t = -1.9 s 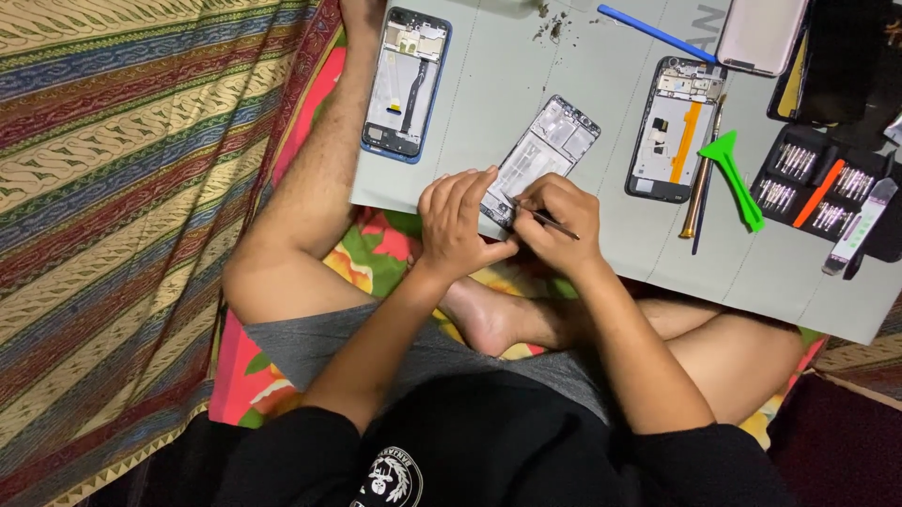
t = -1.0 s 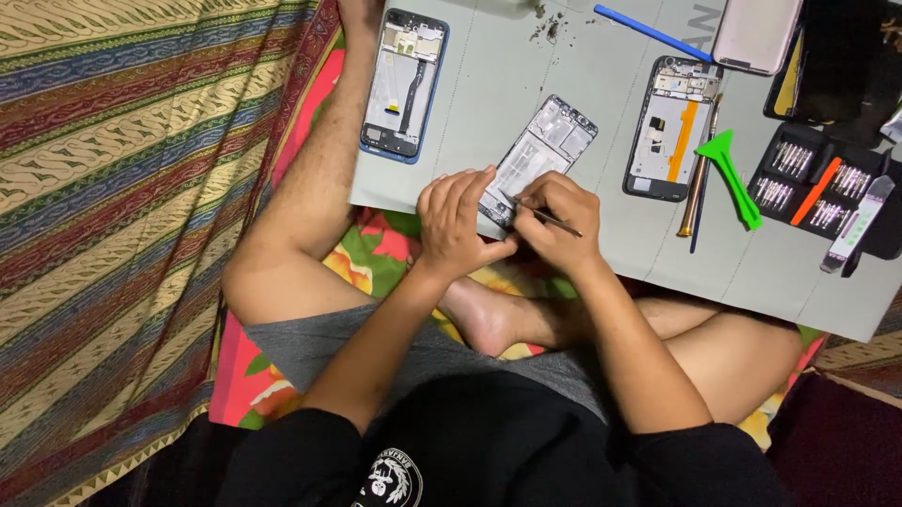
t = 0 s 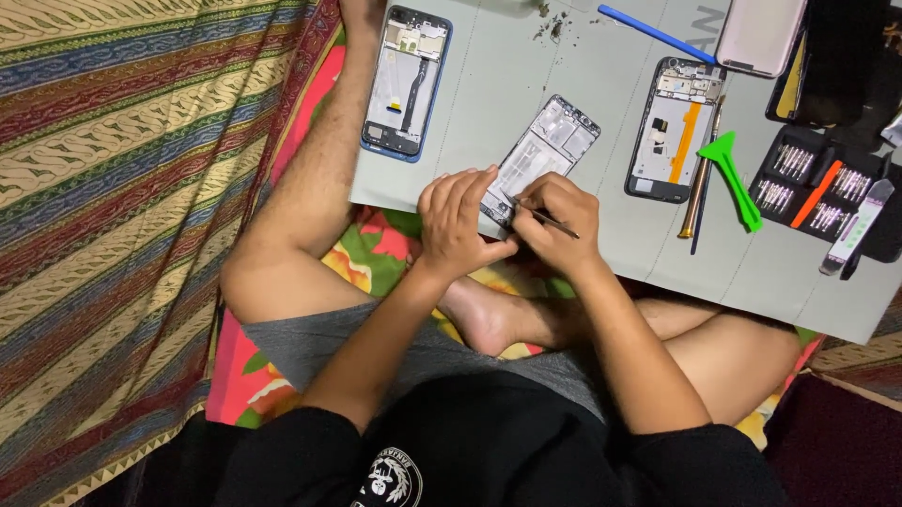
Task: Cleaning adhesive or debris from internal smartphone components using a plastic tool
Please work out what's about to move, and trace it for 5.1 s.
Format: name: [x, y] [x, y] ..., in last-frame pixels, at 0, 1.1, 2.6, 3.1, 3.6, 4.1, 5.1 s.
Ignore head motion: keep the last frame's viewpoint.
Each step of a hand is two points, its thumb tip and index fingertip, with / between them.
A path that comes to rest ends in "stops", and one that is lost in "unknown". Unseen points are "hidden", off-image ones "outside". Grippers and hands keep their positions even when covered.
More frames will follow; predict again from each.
curved metal tweezers: [544, 218] [545, 217] [542, 212] [543, 213] [544, 211] [543, 210] [559, 204]
right hand: [522, 201]/[530, 213] [521, 200]/[530, 213] [518, 195]/[530, 208] [518, 195]/[531, 208] [520, 194]/[530, 209] [519, 194]/[529, 207] [531, 192]/[542, 199]

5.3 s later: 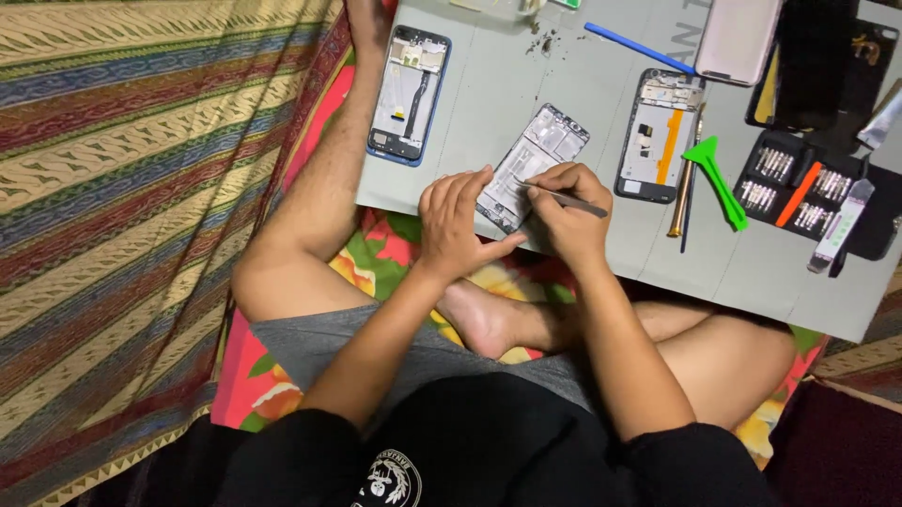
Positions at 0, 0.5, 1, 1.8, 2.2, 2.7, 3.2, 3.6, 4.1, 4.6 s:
silver smartphone midframe: [531, 169] [539, 174] [548, 178] [518, 165] [525, 165] [528, 162] [530, 163] [530, 163] [526, 170] [524, 172]
curved metal tweezers: [567, 200] [583, 271] [606, 276] [582, 205] [599, 181] [594, 187] stops
green plastic pry tool: [717, 182] [717, 182] [717, 182] [717, 182] [717, 182] [717, 182] [725, 170] [691, 178] [526, 194] [524, 196]
left hand: [527, 235]/[491, 167] [531, 234]/[530, 216] [551, 246]/[552, 237] [506, 230]/[484, 184] [505, 227]/[490, 185] [500, 222]/[500, 189] [497, 221]/[499, 184] [501, 221]/[497, 184] [507, 227]/[505, 168] [507, 226]/[515, 165]
right hand: [536, 190]/[550, 195] [568, 250]/[579, 255] [574, 271]/[592, 274] [557, 191]/[583, 176] [578, 154]/[595, 155] [591, 219]/[590, 159] [726, 190]/[743, 175] [690, 203]/[697, 185] [535, 224]/[527, 201] [534, 226]/[526, 204]

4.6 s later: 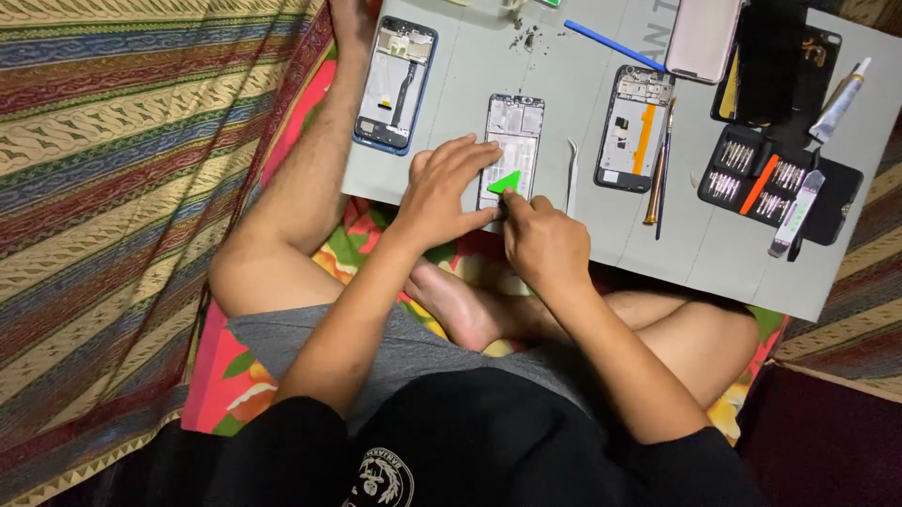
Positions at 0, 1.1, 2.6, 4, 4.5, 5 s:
green plastic pry tool: [509, 187] [505, 181] [509, 193] [506, 187] [507, 188] [545, 186]
right hand: [519, 214]/[511, 194] [511, 203]/[507, 183] [518, 218]/[515, 197] [512, 209]/[511, 186] [517, 215]/[509, 187] [558, 208]/[556, 175]

